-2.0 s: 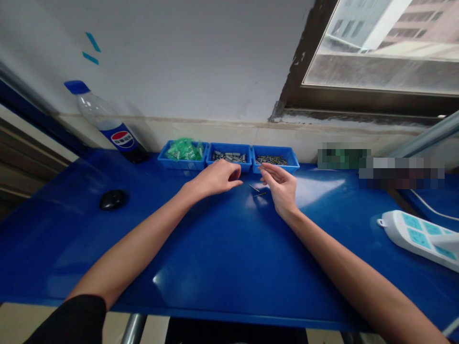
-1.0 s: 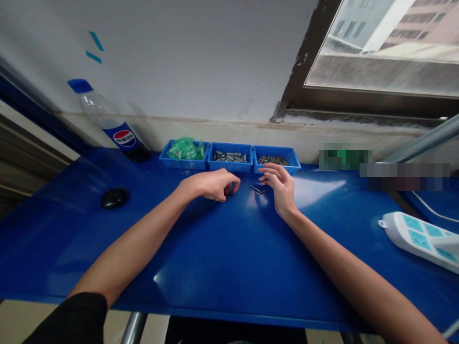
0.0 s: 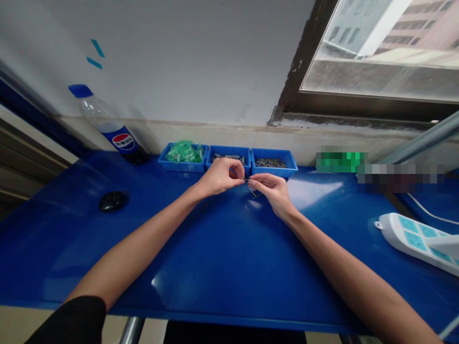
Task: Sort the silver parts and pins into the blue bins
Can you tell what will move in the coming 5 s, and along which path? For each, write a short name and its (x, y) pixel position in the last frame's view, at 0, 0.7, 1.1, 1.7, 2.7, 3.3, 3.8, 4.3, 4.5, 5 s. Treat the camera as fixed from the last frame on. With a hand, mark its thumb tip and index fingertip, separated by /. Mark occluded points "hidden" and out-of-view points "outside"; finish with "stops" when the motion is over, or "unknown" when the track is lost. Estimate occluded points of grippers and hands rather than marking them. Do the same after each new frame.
thin metal pin: (256, 196) hidden hidden (250, 183) (245, 181) hidden hidden hidden hidden hidden
thin metal pin: (252, 191) (252, 191) (252, 191) (252, 191) (252, 191) (237, 194) (245, 182) (246, 181) (246, 181) hidden
left hand: (244, 181)/(242, 179) (250, 194)/(254, 198) (236, 191)/(240, 193) (243, 181)/(245, 182) (241, 183)/(240, 183) (231, 193)/(233, 195) (240, 182)/(240, 183) (243, 182)/(241, 183) (243, 184)/(241, 184) (241, 187)/(236, 188)
right hand: (251, 182)/(251, 179) (272, 172)/(271, 165) (267, 174)/(266, 169) (261, 176)/(258, 173) (250, 185)/(248, 181) (259, 180)/(260, 162) (252, 181)/(249, 175) (251, 183)/(249, 179) (254, 180)/(250, 181) (267, 177)/(262, 162)

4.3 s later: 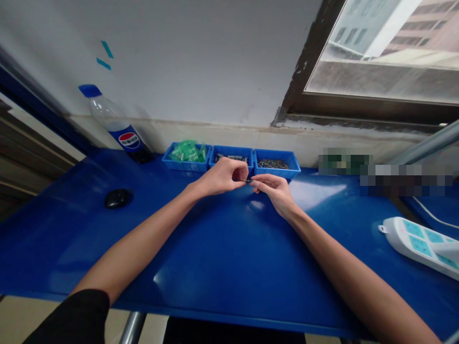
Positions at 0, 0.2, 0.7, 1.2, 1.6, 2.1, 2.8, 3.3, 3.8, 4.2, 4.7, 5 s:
blue plastic bin: (232, 157) (232, 157) (232, 157) (232, 157) (232, 157) (232, 157) (231, 162) (230, 161) (229, 167) stops
bunch of silver cylinders: (232, 159) (232, 159) (232, 159) (232, 159) (232, 159) (232, 159) (233, 161) (230, 162) (230, 168) (232, 171) (234, 176) (237, 179)
left hand: (246, 183)/(244, 183) (246, 184)/(244, 184) (244, 187)/(238, 188) (240, 193)/(233, 195) (233, 192)/(232, 196) (232, 192)/(231, 195) (219, 173)/(225, 163) (216, 172)/(220, 171) (216, 180)/(218, 183) (235, 192)/(234, 184) (242, 190)/(241, 185) (243, 190)/(242, 187)
right hand: (254, 183)/(252, 180) (257, 180)/(253, 181) (270, 177)/(265, 163) (257, 180)/(263, 195) (254, 184)/(265, 200) (251, 190)/(262, 202) (252, 190)/(262, 202) (254, 181)/(259, 188) (250, 176)/(255, 174) (247, 180)/(254, 177) (249, 181)/(256, 184) (249, 182)/(257, 185)

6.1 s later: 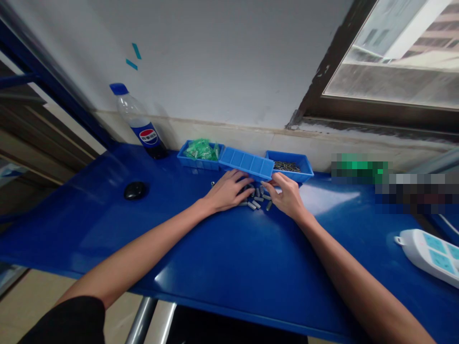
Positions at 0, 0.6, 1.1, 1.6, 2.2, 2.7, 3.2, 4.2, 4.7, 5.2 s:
blue plastic bin: (199, 157) (199, 157) (199, 157) (199, 157) (199, 157) (199, 157) (199, 157) (199, 157) (199, 157) (191, 145)
blue plastic bin: (290, 166) (290, 166) (289, 169) (255, 163) (229, 166) (244, 172) (253, 167) (290, 166) stops
bunch of thin metal pins: (287, 166) (283, 168) (280, 170) (255, 164) (237, 171) (244, 184) (253, 199) (249, 199) stops
bunch of green plastic bags: (201, 150) (201, 150) (201, 150) (201, 150) (201, 150) (201, 150) (201, 150) (201, 150) (201, 150) (194, 138)
left hand: (252, 191)/(255, 181) (246, 202)/(248, 189) (258, 193)/(254, 175) (266, 185)/(244, 145) (237, 185)/(214, 145) (246, 194)/(232, 145) (259, 184)/(247, 141) (259, 187)/(257, 173) (220, 180)/(220, 184) (223, 177)/(220, 174)
right hand: (265, 183)/(270, 189) (263, 161)/(268, 154) (286, 179)/(286, 176) (259, 179)/(258, 176) (254, 188)/(262, 180) (263, 182)/(261, 179) (275, 179)/(270, 173) (285, 180)/(283, 171) (228, 168)/(224, 162) (215, 159)/(216, 161)

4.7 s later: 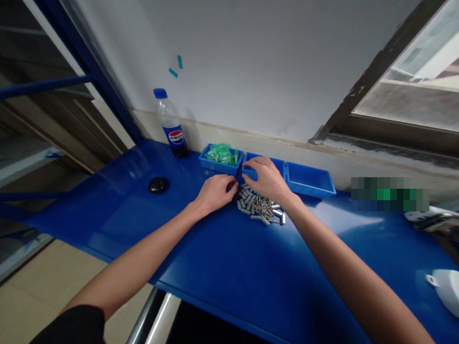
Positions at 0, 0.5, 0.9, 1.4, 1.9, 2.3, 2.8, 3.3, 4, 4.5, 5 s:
blue plastic bin: (221, 161) (220, 149) (228, 165) (272, 186) (250, 171) (214, 162) (216, 154) (223, 158) stops
bunch of green plastic bags: (222, 154) (220, 142) (236, 159) (253, 179) (270, 200) (259, 212) (259, 212) (259, 212) (275, 216) (275, 218) (272, 217)
left hand: (238, 185)/(237, 189) (242, 183)/(238, 180) (239, 175)/(234, 153) (273, 209)/(279, 161) (255, 180)/(246, 146) (213, 159)/(189, 141) (219, 171)/(217, 151) (238, 176)/(238, 164) (272, 193)/(275, 190) (291, 207)/(293, 204) (292, 212)/(291, 204)
right hand: (247, 174)/(243, 168) (238, 165)/(238, 167) (256, 174)/(260, 159) (296, 180)/(272, 181) (296, 192)/(286, 186) (227, 184)/(228, 176) (230, 167)/(229, 165) (267, 173)/(280, 163) (306, 195)/(304, 203) (306, 203)/(315, 203) (293, 201)/(303, 199)

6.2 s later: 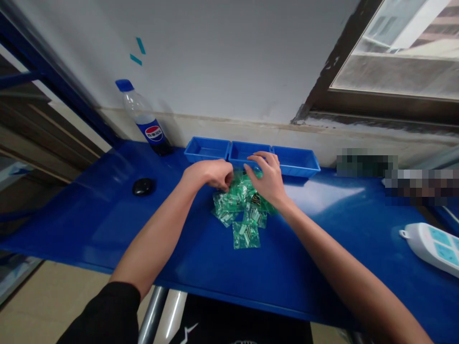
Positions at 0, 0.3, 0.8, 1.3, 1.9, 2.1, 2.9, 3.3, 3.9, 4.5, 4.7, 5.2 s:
small green plastic bag: hidden hidden hidden hidden (252, 177) (254, 177) (265, 162) (270, 162) (243, 156) (215, 151) stops
small green plastic bag: hidden hidden hidden hidden (287, 201) (287, 201) (287, 201) (287, 201) (288, 200) (289, 173) (270, 160) (238, 142)
left hand: (225, 192)/(223, 191) (227, 178)/(226, 173) (226, 205)/(222, 194) (233, 185)/(228, 184) (245, 182)/(241, 182) (248, 181)/(243, 182) (260, 165)/(254, 167) (262, 168)/(260, 159) (234, 154)/(234, 143) (267, 175)/(266, 170) (268, 171)/(264, 164) (235, 148)/(231, 146)
right hand: (250, 165)/(247, 159) (244, 211)/(243, 184) (247, 183)/(245, 174) (281, 172)/(276, 176) (284, 187)/(279, 176) (281, 185)/(275, 176) (265, 172)/(263, 164) (267, 169)/(268, 168) (285, 203)/(288, 189) (274, 179)/(285, 176) (272, 165)/(270, 166) (263, 167)/(266, 167)

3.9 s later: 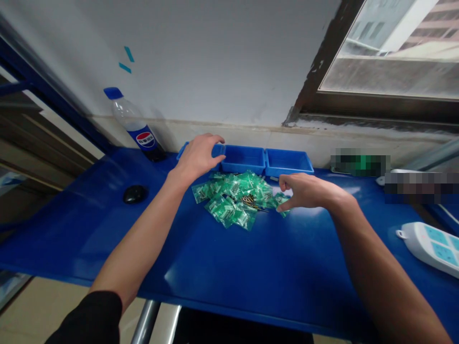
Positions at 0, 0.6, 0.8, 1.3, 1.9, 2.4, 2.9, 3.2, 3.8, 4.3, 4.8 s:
small green plastic bag: (228, 161) (199, 156) stops
small green plastic bag: (282, 203) (281, 175) (260, 163) (228, 146) hidden hidden hidden hidden hidden hidden hidden
small green plastic bag: hidden hidden hidden (265, 196) (266, 195) (261, 185) (246, 167) (211, 151) hidden hidden hidden
small green plastic bag: hidden hidden hidden hidden hidden hidden hidden (257, 187) (260, 186) (268, 177) (256, 167)
left hand: (226, 158)/(226, 147) (258, 179)/(258, 173) (259, 175)/(255, 167) (225, 152)/(222, 150) (237, 177)/(238, 171) (253, 180)/(250, 173) (240, 166)/(236, 164) (211, 151)/(209, 148) (238, 165)/(236, 164) (250, 173)/(248, 172) (255, 174)/(251, 171)
right hand: (280, 206)/(282, 192) (267, 182)/(278, 178) (262, 169)/(261, 169) (254, 171)/(258, 170) (263, 200)/(266, 186) (261, 186)/(264, 180) (254, 176)/(261, 174) (259, 186)/(267, 179) (261, 189)/(263, 179) (269, 179)/(267, 169) (262, 172)/(260, 158)

